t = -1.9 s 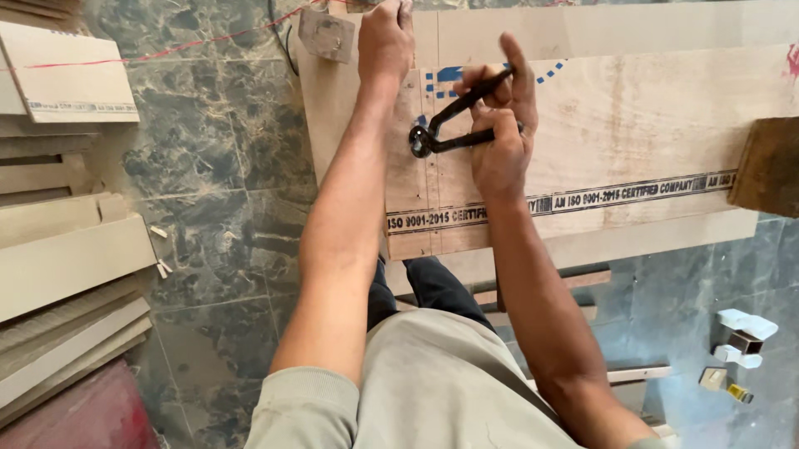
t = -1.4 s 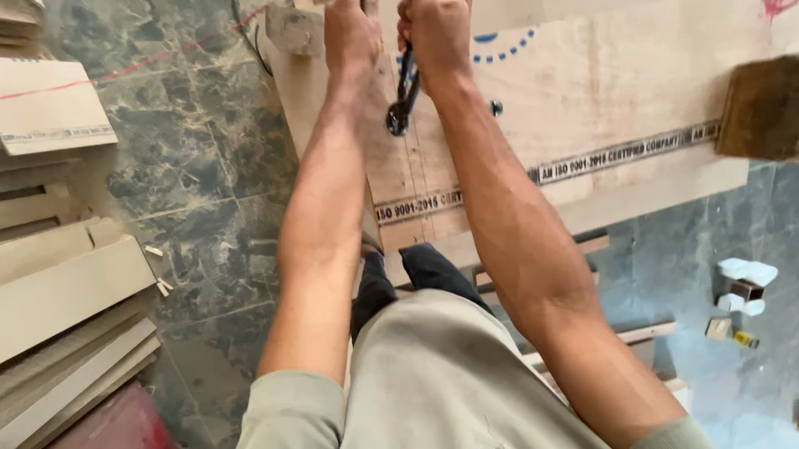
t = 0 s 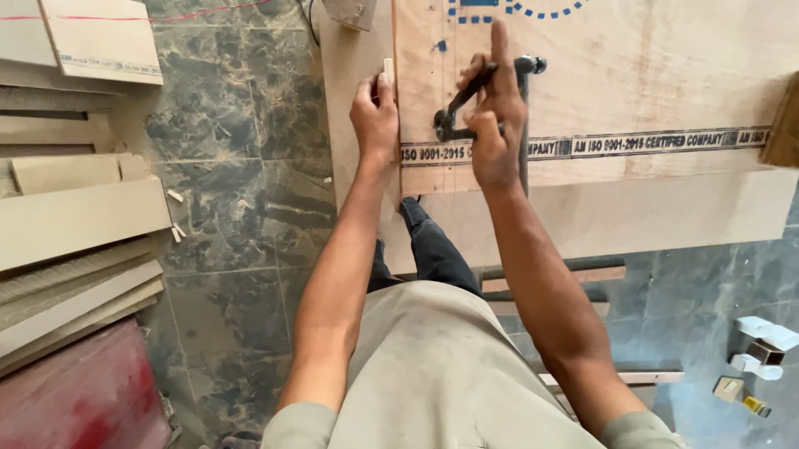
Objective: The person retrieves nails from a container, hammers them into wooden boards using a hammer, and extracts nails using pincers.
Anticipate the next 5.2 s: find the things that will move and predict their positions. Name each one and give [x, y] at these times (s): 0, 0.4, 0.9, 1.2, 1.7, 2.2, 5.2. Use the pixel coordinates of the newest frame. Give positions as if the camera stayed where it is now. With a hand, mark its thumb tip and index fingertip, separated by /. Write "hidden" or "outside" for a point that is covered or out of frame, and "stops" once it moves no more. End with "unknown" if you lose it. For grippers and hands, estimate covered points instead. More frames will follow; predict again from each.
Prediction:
black pincers: [462, 110] [461, 118] [465, 59] [462, 55] [446, 62] [436, 83] [451, 82]
left hand: [382, 73]/[381, 75] [402, 59]/[396, 53] [439, 6]/outside outside outside outside unknown
right hand: [469, 122]/[494, 32] [469, 123]/[498, 39] [456, 35]/[448, 67] [448, 29]/[444, 55] outside/[440, 29] outside/[441, 5] outside

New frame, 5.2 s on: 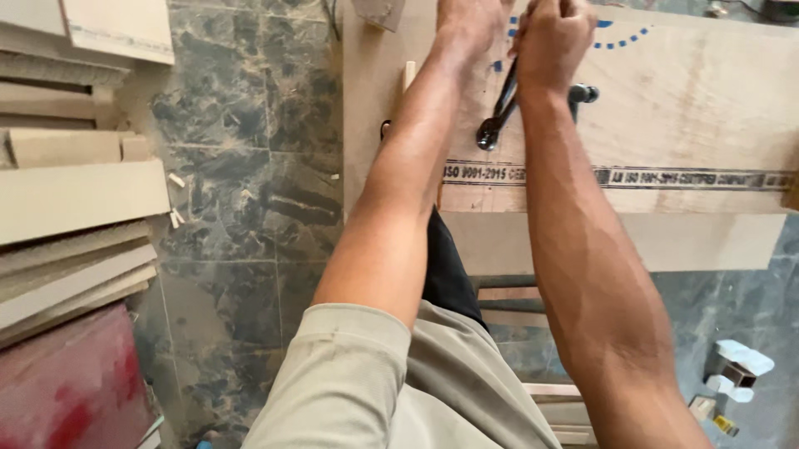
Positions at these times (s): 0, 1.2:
black pincers: [502, 106] [484, 100]
right hand: outside/[534, 20] outside/[512, 24]

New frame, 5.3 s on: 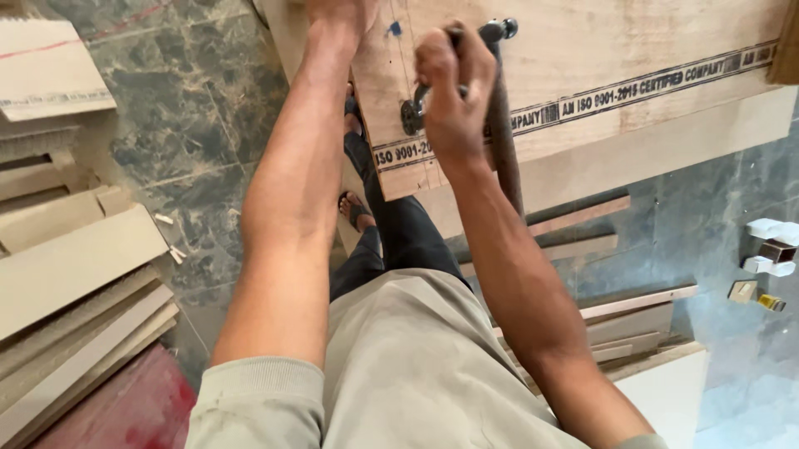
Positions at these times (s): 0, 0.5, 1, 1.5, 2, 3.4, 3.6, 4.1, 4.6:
black pincers: [422, 100] [417, 67] [617, 27] [603, 67] stops
thin steel nail: hidden hidden hidden hidden hidden outside outside [484, 195] [399, 119]
right hand: [443, 40]/[435, 60] outside outside [621, 77]/[664, 50] outside outside outside [506, 205]/[497, 199] [475, 193]/[521, 145]

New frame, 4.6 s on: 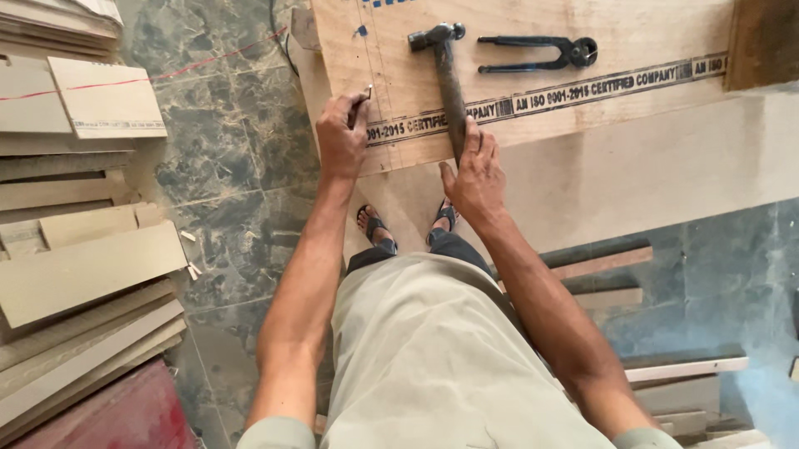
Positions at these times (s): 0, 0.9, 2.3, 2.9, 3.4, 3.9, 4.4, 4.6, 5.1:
ball-peen hammer with wooden handle: [452, 100] [437, 130] [409, 116] [480, 82] [532, 113] [467, 123] [413, 120] [540, 153] [410, 136]
left hand: [367, 101]/[362, 94] [360, 110]/[356, 96] [338, 146]/[321, 128] [379, 193]/[378, 168] [378, 190]/[380, 164] stops
right hand: [440, 166]/[473, 117] [442, 173]/[455, 164] [442, 175]/[453, 164] [472, 173]/[487, 168] [476, 184]/[488, 178] [457, 174]/[463, 188] [439, 178]/[452, 171] [470, 184]/[469, 194] [437, 187]/[448, 179]

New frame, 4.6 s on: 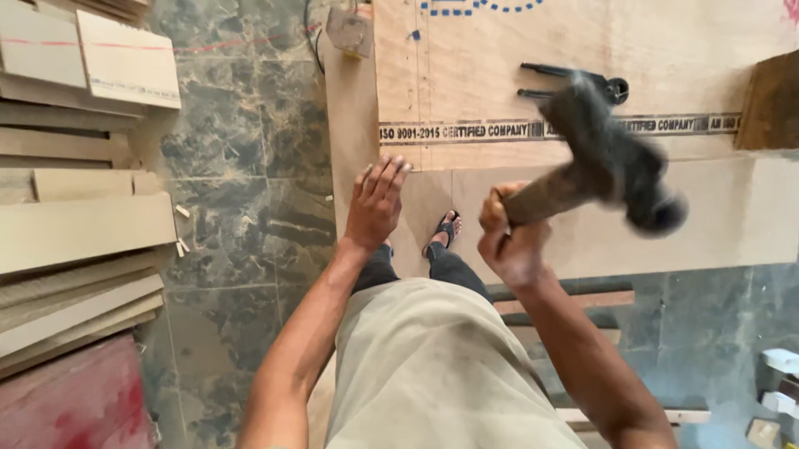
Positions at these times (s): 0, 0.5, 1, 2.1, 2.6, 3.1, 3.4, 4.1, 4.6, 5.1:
ball-peen hammer with wooden handle: [568, 185] [439, 147] [517, 138] [611, 99] [617, 102] [599, 107] [561, 110] [461, 123] [443, 103] [449, 102]
thin steel nail: hidden hidden hidden hidden hidden [565, 94] [365, 115] [385, 88] stops
left hand: [394, 194]/[406, 167] [392, 194]/[403, 168] [396, 195]/[408, 168] [771, 139]/[773, 137] [766, 132]/[758, 137] [557, 81]/[540, 89] [354, 119]/[353, 112] [379, 92]/[380, 82] [380, 97]/[379, 88] [383, 101]/[382, 91]
right hand: [495, 203]/[491, 213] [459, 202]/[470, 195] [493, 201]/[508, 192] [557, 129]/[559, 132] [560, 142]/[561, 140] [572, 122]/[571, 132] [536, 136]/[536, 149] [446, 158]/[452, 164] [464, 172]/[479, 155] [460, 175]/[474, 166]

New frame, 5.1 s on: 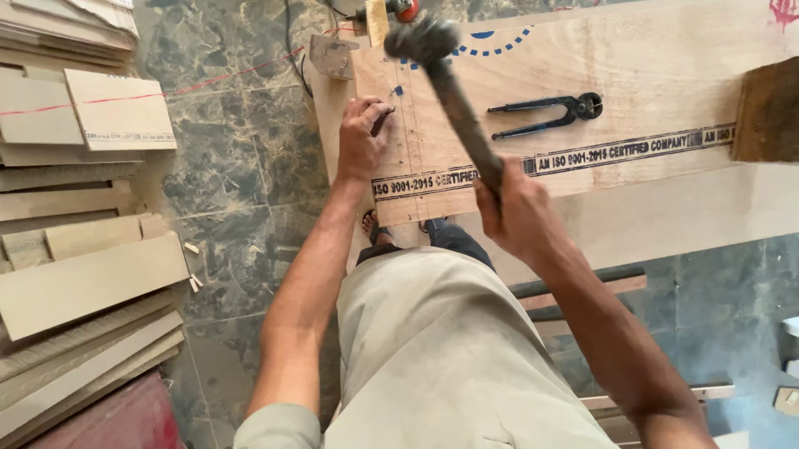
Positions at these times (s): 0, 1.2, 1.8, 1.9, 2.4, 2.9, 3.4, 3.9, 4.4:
ball-peen hammer with wooden handle: [462, 115] [446, 110] [539, 79] [442, 113] [427, 124] [434, 122] [439, 121] [451, 99] [479, 103]
left hand: [392, 117]/[389, 107] [414, 205]/[427, 185] [430, 202]/[440, 179] stops
right hand: [480, 184]/[492, 173] [470, 177]/[485, 171] [492, 170]/[514, 157] [463, 167]/[482, 156] [453, 168]/[469, 158] [461, 178]/[476, 166] [459, 177]/[474, 171] [472, 171]/[487, 161] [480, 184]/[494, 178]

